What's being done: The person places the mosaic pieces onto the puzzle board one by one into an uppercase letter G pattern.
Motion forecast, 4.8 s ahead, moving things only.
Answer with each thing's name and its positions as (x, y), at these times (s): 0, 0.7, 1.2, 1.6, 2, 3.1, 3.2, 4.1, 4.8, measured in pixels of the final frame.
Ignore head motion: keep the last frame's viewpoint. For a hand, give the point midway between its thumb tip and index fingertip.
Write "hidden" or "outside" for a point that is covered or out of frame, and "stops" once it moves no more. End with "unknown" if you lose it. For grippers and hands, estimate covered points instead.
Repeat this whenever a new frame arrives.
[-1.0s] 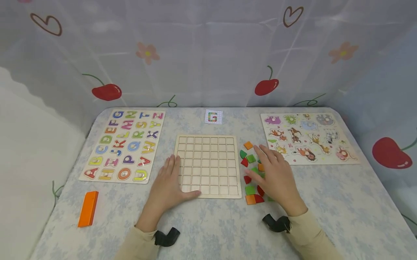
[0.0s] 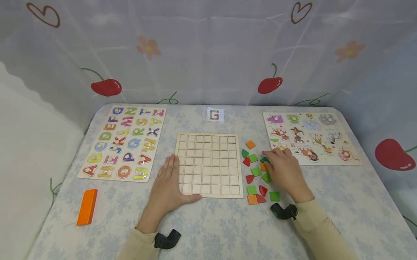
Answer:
dark green quarter-circle tile: (265, 160) (266, 161) (265, 160) (263, 156) (256, 150) (249, 145) (249, 143) (239, 138) (233, 135)
right hand: (265, 159) (267, 161) (267, 162) (260, 159) (255, 153) (245, 147) (247, 145) (237, 139) (232, 136)

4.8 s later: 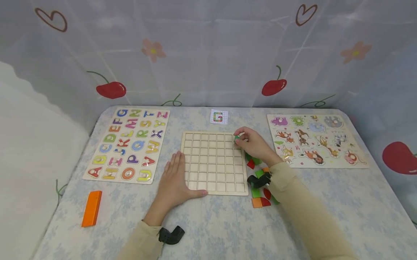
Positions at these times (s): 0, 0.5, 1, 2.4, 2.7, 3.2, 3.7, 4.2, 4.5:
dark green quarter-circle tile: (237, 137) (228, 138) (220, 141) (220, 145) stops
orange square tile: (255, 147) (255, 147) (255, 147) hidden (254, 146) (253, 147) (245, 141) (218, 142) (212, 143)
right hand: (236, 138) (227, 139) (219, 142) (250, 143) (255, 147) (254, 148) (245, 141) (218, 142) (213, 143)

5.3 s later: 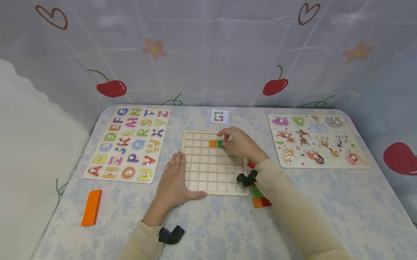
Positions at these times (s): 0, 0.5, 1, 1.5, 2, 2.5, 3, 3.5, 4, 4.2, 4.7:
light green square tile: (257, 161) (257, 161) (258, 160) (245, 149) (211, 143) (204, 142) stops
right hand: (222, 141) (254, 152) (260, 161) (246, 149) (213, 144) (206, 143) (214, 145) (248, 150) (253, 156) (256, 156) (253, 151)

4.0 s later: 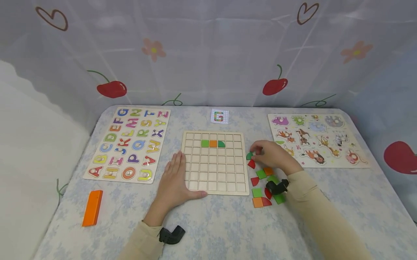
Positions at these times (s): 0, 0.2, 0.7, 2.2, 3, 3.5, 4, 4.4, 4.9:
dark green quarter-circle tile: (250, 155) (251, 155) (249, 148) (197, 143) stops
light green square tile: (261, 174) (261, 174) (261, 174) (261, 174) (261, 174) (261, 174) (261, 173) (262, 173) (234, 155)
right hand: (253, 155) (256, 156) (253, 151) (199, 144) (213, 142) (250, 157) (261, 175) (264, 174) (237, 156)

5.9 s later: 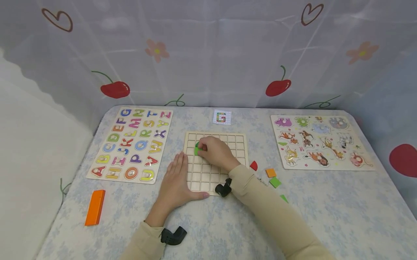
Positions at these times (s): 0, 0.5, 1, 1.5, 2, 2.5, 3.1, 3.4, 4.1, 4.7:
orange square tile: (271, 173) (271, 173) (271, 173) (271, 173) (270, 173) (266, 168) (226, 152) (205, 156) (197, 159) (197, 158)
right hand: (200, 152) (204, 156) (238, 161) (270, 169) (272, 173) (267, 167) (226, 153) (205, 156) (198, 160) (213, 164)

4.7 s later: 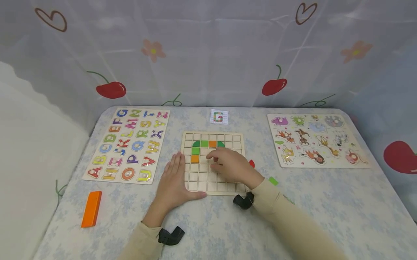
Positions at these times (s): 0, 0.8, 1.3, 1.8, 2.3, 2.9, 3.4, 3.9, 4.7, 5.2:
light green square tile: (273, 181) (272, 182) (272, 182) (261, 173) (228, 161) (198, 160) (194, 165) stops
right hand: (211, 163) (267, 177) (273, 185) (263, 173) (229, 161) (199, 160) (196, 165) (200, 173) (256, 169) (258, 181)

